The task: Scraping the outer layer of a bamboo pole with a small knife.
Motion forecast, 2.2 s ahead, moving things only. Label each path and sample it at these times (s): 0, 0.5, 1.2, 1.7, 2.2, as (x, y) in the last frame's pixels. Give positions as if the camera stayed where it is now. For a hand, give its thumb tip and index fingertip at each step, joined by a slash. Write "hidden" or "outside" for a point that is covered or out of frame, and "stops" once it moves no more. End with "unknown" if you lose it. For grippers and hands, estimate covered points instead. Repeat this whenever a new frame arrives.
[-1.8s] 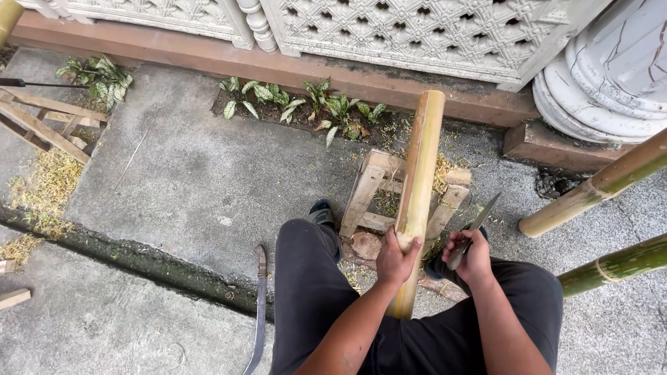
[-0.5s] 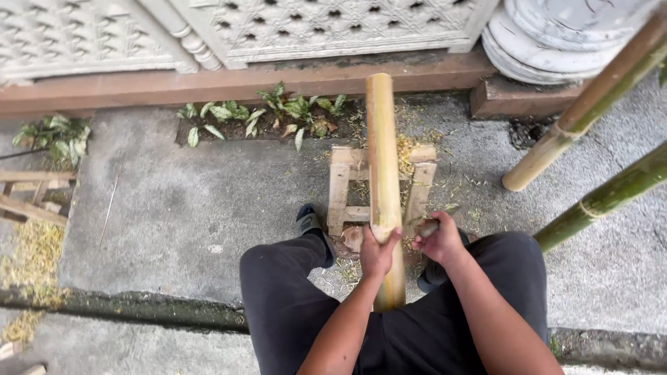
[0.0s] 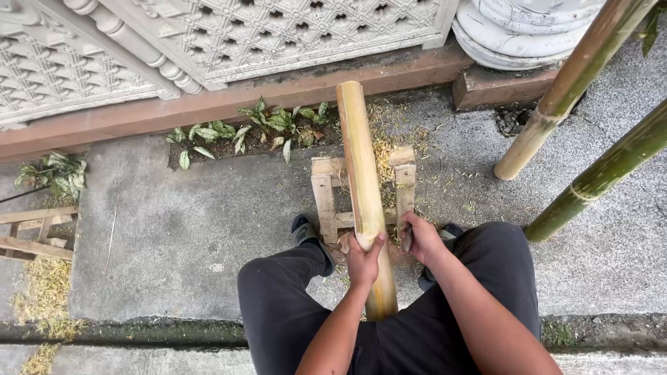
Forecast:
yellowish partly scraped bamboo pole: (366, 200) (365, 196) (362, 198) (357, 201) (351, 200)
small black-handled knife: (407, 235) (423, 205) (408, 197) (399, 194) (421, 200)
left hand: (382, 235)/(367, 232) (381, 232)/(364, 233) (383, 190)/(378, 179) (396, 171)/(392, 178) (344, 143)/(343, 151)
right hand: (403, 215)/(404, 222) (407, 214)/(408, 217) (398, 224)/(409, 226) (398, 231)/(404, 230) (408, 218)/(410, 222)

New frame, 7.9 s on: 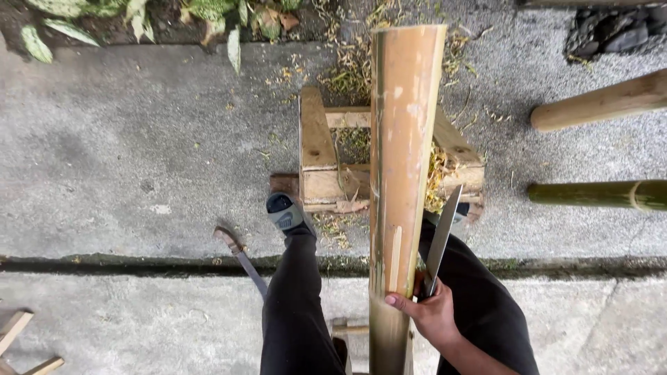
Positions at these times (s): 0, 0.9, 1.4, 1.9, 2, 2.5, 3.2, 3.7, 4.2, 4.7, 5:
yellowish partly scraped bamboo pole: (397, 224) (398, 222) (403, 236) (395, 236) (394, 233) (393, 222) (391, 215) (393, 216) (393, 217) (400, 219) (394, 203)
small black-handled knife: (440, 245) (429, 222) (478, 210) (434, 256) (430, 258) (401, 274) (395, 265) (392, 262) (385, 248) (393, 261) (388, 258)
right hand: (390, 294)/(400, 274) (393, 272)/(400, 254) (471, 248)/(471, 238) (440, 288)/(450, 274) (436, 292)/(442, 269) (409, 296)/(428, 280) (402, 285)/(419, 276) (398, 284)/(415, 274) (393, 270)/(412, 259) (398, 282)/(413, 267) (395, 281)/(412, 266)

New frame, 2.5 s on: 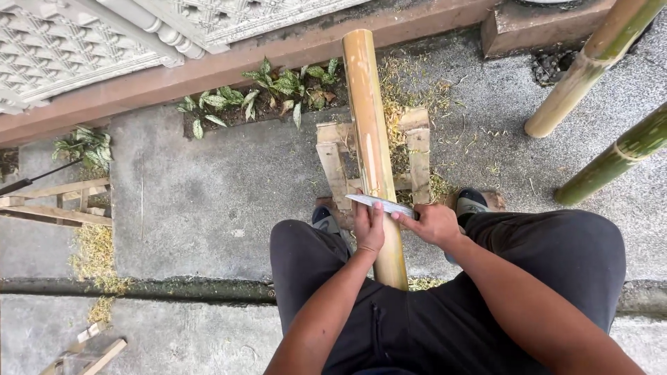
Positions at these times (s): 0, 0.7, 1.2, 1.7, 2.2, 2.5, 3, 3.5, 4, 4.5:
small black-handled knife: (390, 207) (387, 205) (386, 204) (379, 193) (385, 202) (379, 195) stops
right hand: (394, 217)/(420, 223) (390, 213)/(415, 225) (388, 214)/(413, 225) (383, 202)/(408, 212) (386, 209)/(408, 218) (382, 205)/(406, 213) (382, 212)/(407, 217) (376, 209)/(406, 213) (379, 208)/(408, 210) (382, 209)/(407, 212)

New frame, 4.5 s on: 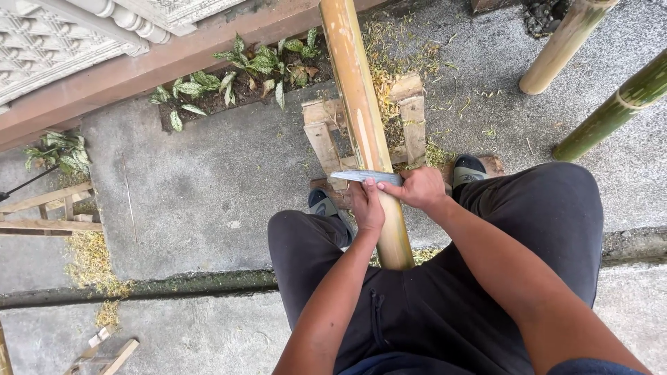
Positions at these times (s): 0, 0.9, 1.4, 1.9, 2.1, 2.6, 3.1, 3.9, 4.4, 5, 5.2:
small black-handled knife: (375, 177) (383, 177) (384, 178) (383, 178) (382, 178) (378, 172) (375, 161) (381, 173) (374, 159) (374, 158) (371, 153)
left hand: (369, 178)/(364, 173) (382, 181)/(367, 179) (384, 178)/(362, 168) (381, 178)/(360, 170) (383, 179)/(362, 173) (376, 173)/(359, 173) (372, 164)/(359, 170) (378, 175)/(357, 173) (372, 163)/(359, 169) (372, 160)/(359, 171) (369, 156)/(356, 168)
right hand: (379, 188)/(406, 188) (387, 186)/(410, 182) (388, 186)/(413, 187) (387, 185)/(412, 184) (386, 188)/(414, 189) (382, 182)/(415, 184) (381, 178)/(412, 182) (384, 181)/(411, 183) (380, 167)/(412, 171) (378, 167)/(406, 170) (376, 167)/(405, 170)

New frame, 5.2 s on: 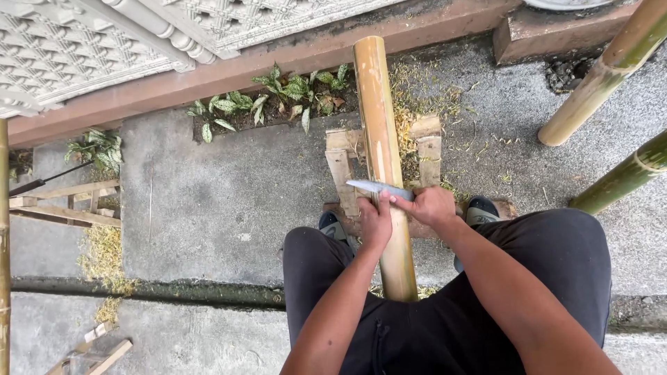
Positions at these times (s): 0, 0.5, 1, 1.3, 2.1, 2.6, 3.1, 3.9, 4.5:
yellowish partly scraped bamboo pole: (385, 170) (388, 173) (388, 179) (388, 178) (391, 180) (392, 179) (393, 179) (398, 189) (404, 190)
small black-handled knife: (388, 190) (385, 181) (381, 171) (385, 170) (381, 146) (380, 137) (376, 122) (368, 81) (448, 96)
left hand: (385, 192)/(372, 202) (383, 183)/(373, 198) (380, 172)/(372, 191) (380, 170)/(368, 184) (378, 145)/(362, 162) (377, 137)/(364, 155) (372, 120)/(362, 135) (366, 86)/(365, 106) (420, 157)/(374, 138)
right hand: (391, 203)/(419, 210) (389, 192)/(417, 199) (385, 179)/(414, 192) (386, 179)/(413, 189) (383, 156)/(413, 174) (383, 144)/(412, 162) (379, 125)/(411, 140) (372, 89)/(406, 108) (433, 120)/(450, 137)

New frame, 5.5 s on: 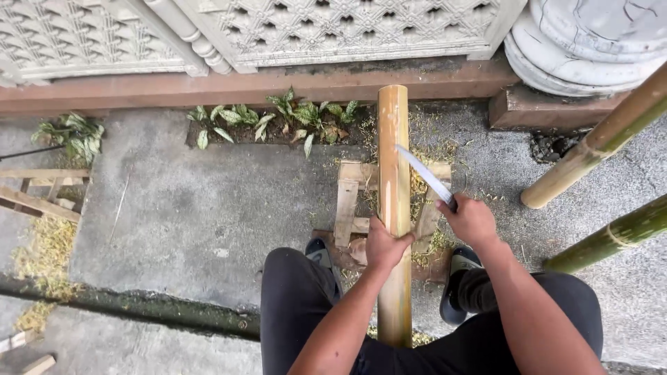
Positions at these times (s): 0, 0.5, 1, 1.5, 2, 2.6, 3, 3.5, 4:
yellowish partly scraped bamboo pole: (394, 214) (397, 208) (399, 207) (397, 209) (401, 207) (402, 203) (403, 199) stops
small black-handled knife: (430, 179) (405, 217) (403, 200) (396, 195) (400, 200) (404, 189) (408, 179) (409, 164) (406, 156)
right hand: (437, 199)/(456, 205) (410, 230)/(440, 234) (406, 209)/(437, 215) (400, 205)/(433, 212) (405, 207)/(433, 208) (410, 205)/(437, 199) (413, 196)/(443, 190) (414, 175)/(445, 172) (412, 166)/(445, 167)

